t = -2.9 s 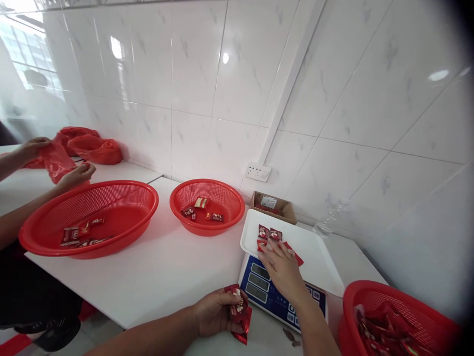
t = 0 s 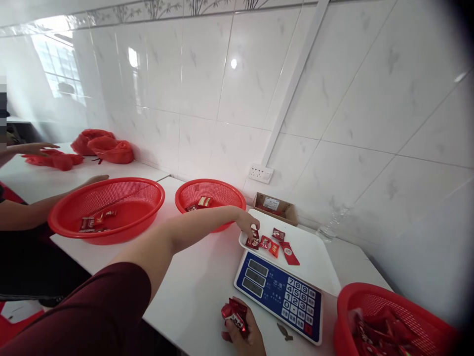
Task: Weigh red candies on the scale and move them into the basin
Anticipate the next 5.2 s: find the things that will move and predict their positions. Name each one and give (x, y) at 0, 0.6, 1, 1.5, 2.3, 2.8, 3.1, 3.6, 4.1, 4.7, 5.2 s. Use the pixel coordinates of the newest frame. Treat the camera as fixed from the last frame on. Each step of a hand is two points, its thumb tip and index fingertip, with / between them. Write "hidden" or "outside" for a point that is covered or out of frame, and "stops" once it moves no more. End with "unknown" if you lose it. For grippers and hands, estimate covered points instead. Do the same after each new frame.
bunch of red wrapped candies: (236, 316) (236, 316) (236, 320) (236, 314) (242, 311) (239, 310) (237, 309) (241, 307) stops
red and white wrapped candy: hidden hidden hidden hidden hidden hidden hidden hidden (240, 271) (259, 235) (259, 235)
left hand: (250, 240)/(258, 231) (251, 244)/(259, 239) (248, 256)/(257, 248) (237, 300)/(239, 297) (239, 299)/(242, 296) (237, 298)/(239, 301) (237, 295)/(238, 296) (240, 298)/(239, 294) (234, 271)/(233, 270) (253, 267)/(255, 263) (235, 308)/(239, 299)
right hand: (231, 315)/(233, 300) (232, 314)/(235, 299) (233, 319)/(233, 303) (233, 321)/(234, 302) (237, 315)/(239, 296) (234, 318)/(235, 296) (233, 319)/(235, 297) (246, 310)/(240, 300) (243, 312)/(238, 306) (243, 313)/(239, 303) (238, 311)/(235, 299)

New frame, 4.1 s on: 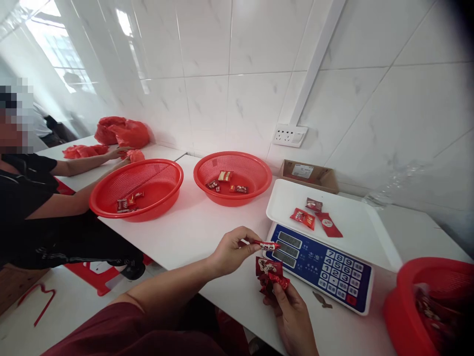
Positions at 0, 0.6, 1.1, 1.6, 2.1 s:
red and white wrapped candy: (270, 245) (289, 208) stops
left hand: (263, 247)/(262, 245) (285, 241)/(287, 237) (266, 279)/(269, 270) (262, 260)/(256, 259) (260, 265)/(258, 263)
right hand: (275, 282)/(269, 275) (275, 283)/(269, 273) (269, 281)/(265, 269) (271, 282)/(267, 270) (289, 281)/(271, 270)

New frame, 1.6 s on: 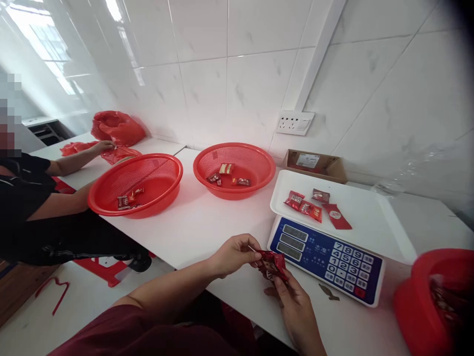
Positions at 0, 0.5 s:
right hand: (276, 276)/(271, 263) (294, 275)/(275, 264)

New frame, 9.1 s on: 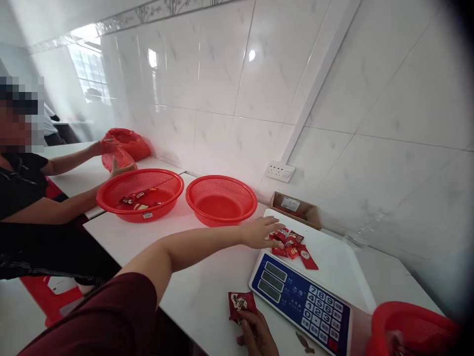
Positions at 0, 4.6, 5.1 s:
left hand: (284, 246)/(285, 227) (275, 317)/(278, 302) (266, 300)/(270, 306)

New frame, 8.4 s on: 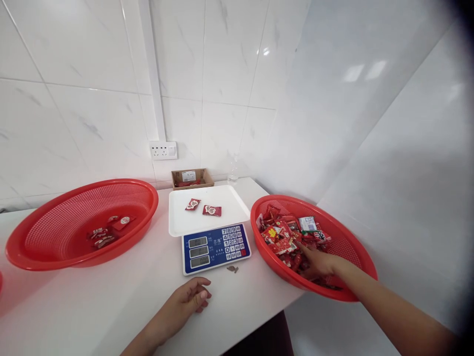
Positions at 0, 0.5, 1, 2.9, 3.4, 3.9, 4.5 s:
bright red candy packet: hidden hidden hidden hidden hidden (285, 213) (201, 219)
left hand: (208, 290)/(212, 286) (209, 292)/(212, 289) (209, 293)/(211, 289) (208, 298)/(210, 292) (208, 300)/(211, 292) (208, 302)/(212, 292) (211, 303)/(212, 292)

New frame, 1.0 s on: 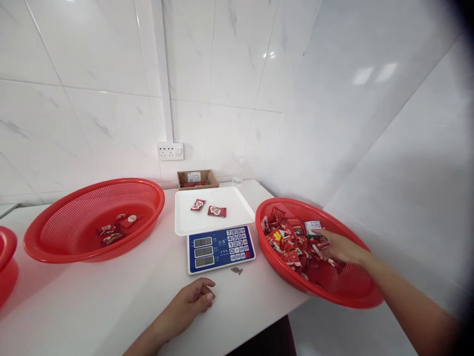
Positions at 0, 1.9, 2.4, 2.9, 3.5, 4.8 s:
bright red candy packet: hidden hidden hidden (291, 216) (206, 219) (206, 218)
left hand: (215, 293)/(216, 289) (213, 298)/(215, 291) (212, 299)/(215, 292) (213, 302)/(216, 291) (216, 303)/(216, 292) (214, 299)/(216, 292)
right hand: (322, 253)/(307, 232) (288, 230)/(297, 238) (290, 227)/(296, 235) (291, 216)/(295, 222) (214, 213)/(216, 218) (299, 235)/(301, 234)

